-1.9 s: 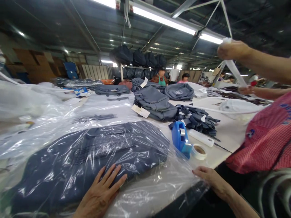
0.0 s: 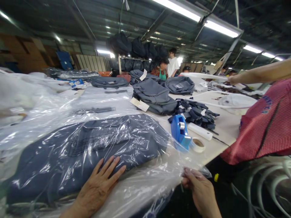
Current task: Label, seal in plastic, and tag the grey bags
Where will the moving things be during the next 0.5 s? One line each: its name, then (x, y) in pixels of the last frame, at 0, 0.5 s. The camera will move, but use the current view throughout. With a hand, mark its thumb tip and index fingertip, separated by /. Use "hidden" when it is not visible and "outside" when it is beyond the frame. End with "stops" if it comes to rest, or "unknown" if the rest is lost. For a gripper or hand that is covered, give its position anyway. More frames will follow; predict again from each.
right hand: (182, 171)/(181, 172) (191, 179)/(187, 173)

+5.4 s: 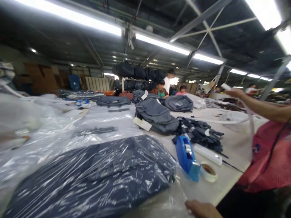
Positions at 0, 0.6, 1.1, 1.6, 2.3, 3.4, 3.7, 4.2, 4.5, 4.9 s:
grey bag in clear plastic wrap: hidden (106, 183) (105, 180) (116, 167) (117, 163) (117, 165) (116, 165) (116, 165) (116, 165) (117, 163)

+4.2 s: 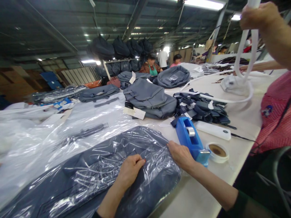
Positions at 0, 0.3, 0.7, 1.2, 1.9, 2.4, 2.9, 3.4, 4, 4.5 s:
grey bag in clear plastic wrap: (105, 176) (105, 176) (104, 175) (102, 175) (105, 170) (110, 169) (109, 172) (96, 182) (98, 181) (103, 176)
left hand: (142, 161)/(141, 169) (141, 160)/(142, 165) (157, 172)/(160, 164) (158, 177)/(159, 160) (160, 175)/(160, 160) (159, 175)/(160, 161) (160, 176)/(160, 161) (162, 179)/(160, 161) (168, 180)/(161, 162) (168, 182)/(160, 162)
right hand: (169, 146)/(170, 148) (168, 146)/(169, 148) (168, 146)/(168, 148) (166, 143)/(170, 143) (199, 141)/(201, 148) (214, 169)/(210, 173) (207, 171)/(208, 177) (189, 162)/(188, 172) (160, 152)/(160, 153) (161, 154)/(157, 148)

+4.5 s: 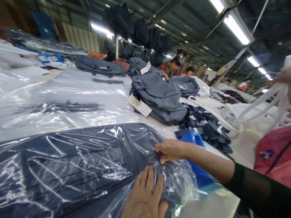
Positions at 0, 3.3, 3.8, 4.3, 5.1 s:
grey bag in clear plastic wrap: (82, 173) hidden hidden outside outside
right hand: (163, 165)/(158, 156) (230, 203)/(219, 197) unknown

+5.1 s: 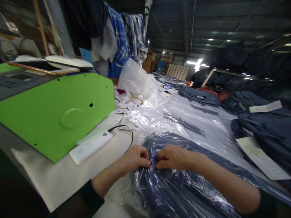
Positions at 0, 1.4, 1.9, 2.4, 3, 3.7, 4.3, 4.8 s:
grey bag in clear plastic wrap: (202, 184) hidden hidden (220, 200) (205, 189) (214, 202) outside (217, 209)

